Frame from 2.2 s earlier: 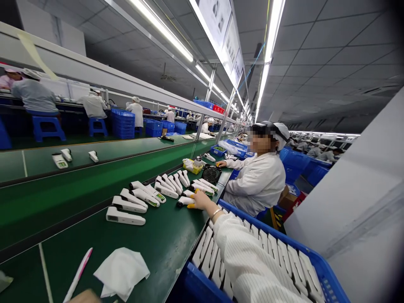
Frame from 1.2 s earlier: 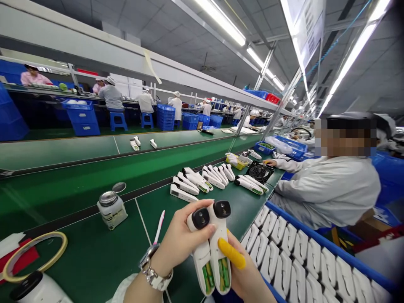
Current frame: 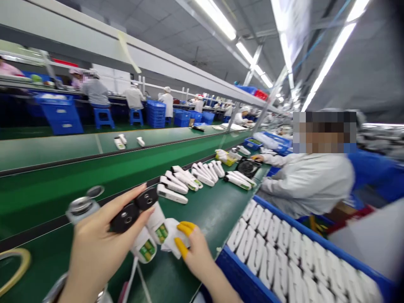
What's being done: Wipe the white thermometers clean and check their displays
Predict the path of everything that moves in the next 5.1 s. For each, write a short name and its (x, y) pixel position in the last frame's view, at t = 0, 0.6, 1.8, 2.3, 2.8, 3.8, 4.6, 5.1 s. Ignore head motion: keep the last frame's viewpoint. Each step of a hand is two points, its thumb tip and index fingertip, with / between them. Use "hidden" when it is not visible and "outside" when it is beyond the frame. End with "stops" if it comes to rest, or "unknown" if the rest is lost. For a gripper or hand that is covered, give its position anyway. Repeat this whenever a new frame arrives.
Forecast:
white infrared thermometer: (138, 236) hidden (150, 251) (150, 263) (151, 266) (151, 277) (148, 272) (155, 257)
white infrared thermometer: (155, 217) hidden (168, 245) (167, 255) (168, 257) (177, 274) (173, 270) (173, 246)
white wiping cloth: (172, 237) (173, 229) (182, 203) (162, 223) (168, 222) (200, 221) (193, 248) (180, 236)
right hand: (178, 239)/(177, 226) (176, 224)/(176, 225) (181, 204)/(182, 200) (166, 216)/(165, 211) (171, 215)/(170, 212) (201, 212)/(201, 203) (195, 242)/(190, 234) (177, 238)/(164, 237)

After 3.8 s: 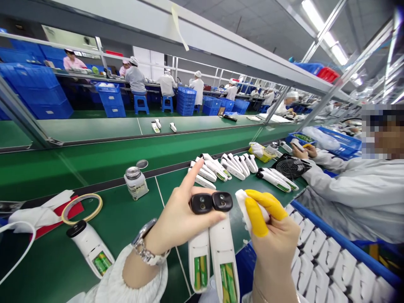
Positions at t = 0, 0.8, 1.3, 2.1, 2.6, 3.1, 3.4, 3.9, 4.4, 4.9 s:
white infrared thermometer: (199, 242) (192, 237) (195, 228) (201, 196) (209, 211) (211, 211) (212, 212) (210, 213) (179, 193) (203, 210)
white infrared thermometer: (223, 248) (215, 244) (213, 224) (235, 209) (232, 212) (231, 213) (234, 214) (249, 214) (212, 206) (269, 223)
white wiping cloth: (247, 209) (239, 231) (223, 217) (223, 217) (223, 217) (223, 217) (223, 217) (223, 217) (205, 226) (225, 209)
left hand: (226, 212)/(200, 158) (213, 194)/(202, 164) (214, 192)/(207, 169) (199, 174)/(208, 175) (202, 181)/(218, 195) (204, 181)/(216, 195) (203, 181)/(220, 193) (197, 177)/(219, 186) (167, 164)/(186, 163) (199, 175)/(202, 166)
right hand: (243, 201)/(246, 192) (234, 227)/(232, 218) (216, 218)/(202, 214) (229, 212)/(227, 197) (233, 218)/(230, 200) (230, 223)/(233, 201) (234, 222)/(235, 201) (234, 215)/(237, 201) (212, 213)/(214, 214) (228, 209)/(240, 205)

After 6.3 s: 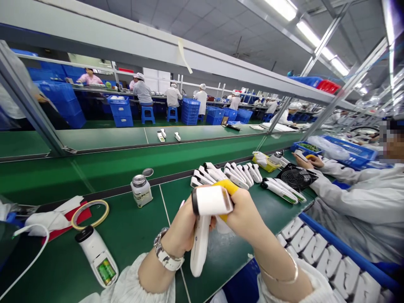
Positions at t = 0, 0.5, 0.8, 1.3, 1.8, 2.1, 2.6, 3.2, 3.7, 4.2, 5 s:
white infrared thermometer: (200, 240) (199, 226) (195, 222) (201, 203) (182, 210) (197, 219) (214, 246) (231, 240) (222, 240) (229, 229) (231, 219)
white infrared thermometer: (212, 202) (227, 164) (183, 168) (128, 173) (210, 151) (254, 233) (239, 229) (287, 213) (294, 212) (274, 248) (298, 240)
white wiping cloth: (223, 224) (214, 196) (178, 193) (144, 189) (183, 155) (215, 217) (235, 197) (279, 223) (261, 229) (261, 222) (262, 230)
left hand: (208, 193)/(214, 191) (197, 184)/(206, 182) (183, 185)/(195, 173) (183, 187)/(202, 177) (169, 175)/(180, 164) (193, 182)/(199, 173) (218, 195)/(224, 191) (227, 206)/(236, 204) (223, 204)/(240, 204) (233, 217)/(223, 201) (231, 218)/(226, 198)
right hand: (216, 199)/(211, 193) (211, 171)/(213, 167) unknown

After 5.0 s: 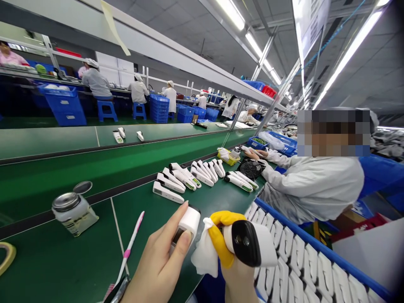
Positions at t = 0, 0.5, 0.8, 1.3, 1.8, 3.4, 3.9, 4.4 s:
white infrared thermometer: (185, 231) (186, 242) (180, 248) (168, 237) (152, 226) hidden hidden hidden
white infrared thermometer: (246, 242) (236, 249) (235, 227) (220, 228) (193, 228) (200, 230) (209, 234) (205, 237)
white wiping cloth: (205, 251) (199, 257) (200, 255) (186, 256) (170, 237) hidden (157, 229) (157, 229)
left hand: (184, 231)/(182, 205) (191, 241)/(191, 207) (190, 229)/(174, 199) (189, 225)/(181, 216) (173, 221)/(166, 211) unknown
right hand: (213, 227)/(223, 222) (204, 227)/(213, 222) (207, 221)/(211, 216) (200, 229)/(204, 223) (184, 235)/(191, 208) (197, 246)/(203, 218) (202, 235)/(207, 217) (205, 235)/(204, 217)

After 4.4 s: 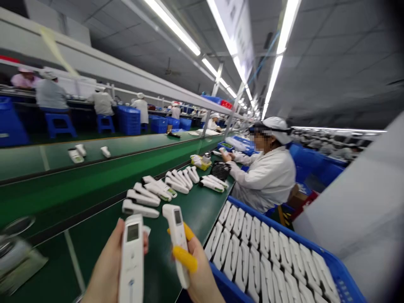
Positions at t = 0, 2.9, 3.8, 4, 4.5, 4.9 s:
white infrared thermometer: hidden (144, 255) (114, 225) (111, 229) (119, 224) (125, 223)
white infrared thermometer: (179, 244) (172, 248) (137, 229) (141, 225) (143, 218) (147, 219)
right hand: (177, 241)/(178, 224) (172, 251)/(167, 242) (142, 221)/(134, 219) (144, 215)/(142, 210) (156, 207)/(153, 192) unknown

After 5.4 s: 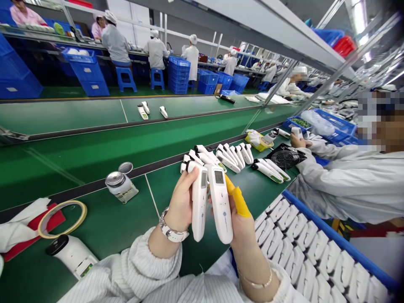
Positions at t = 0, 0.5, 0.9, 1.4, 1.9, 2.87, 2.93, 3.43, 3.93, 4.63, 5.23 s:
white infrared thermometer: (199, 202) (201, 202) (201, 202) (199, 200) (189, 189) (194, 201) (194, 206) (203, 210) (203, 209) (198, 213) (200, 212)
white infrared thermometer: (220, 204) (217, 203) (217, 204) (215, 202) (220, 203) (221, 213) (221, 216) (218, 212) (218, 210) (214, 213) (215, 210)
left hand: (199, 168)/(204, 166) (203, 170)/(196, 166) (202, 170)/(196, 166) (206, 173)/(196, 167) (182, 160)/(179, 156) (190, 163)/(186, 161) (194, 164)/(191, 163) (212, 176)/(208, 172) (212, 176)/(209, 172) (219, 193)/(218, 175) (217, 186)/(212, 175)
right hand: (234, 187)/(220, 181) (231, 188)/(218, 176) (230, 189)/(220, 177) (210, 201)/(214, 174) (227, 190)/(215, 182) (224, 198)/(209, 187) (222, 200)/(206, 189) (218, 197)/(204, 189) (217, 194)/(206, 191) unknown

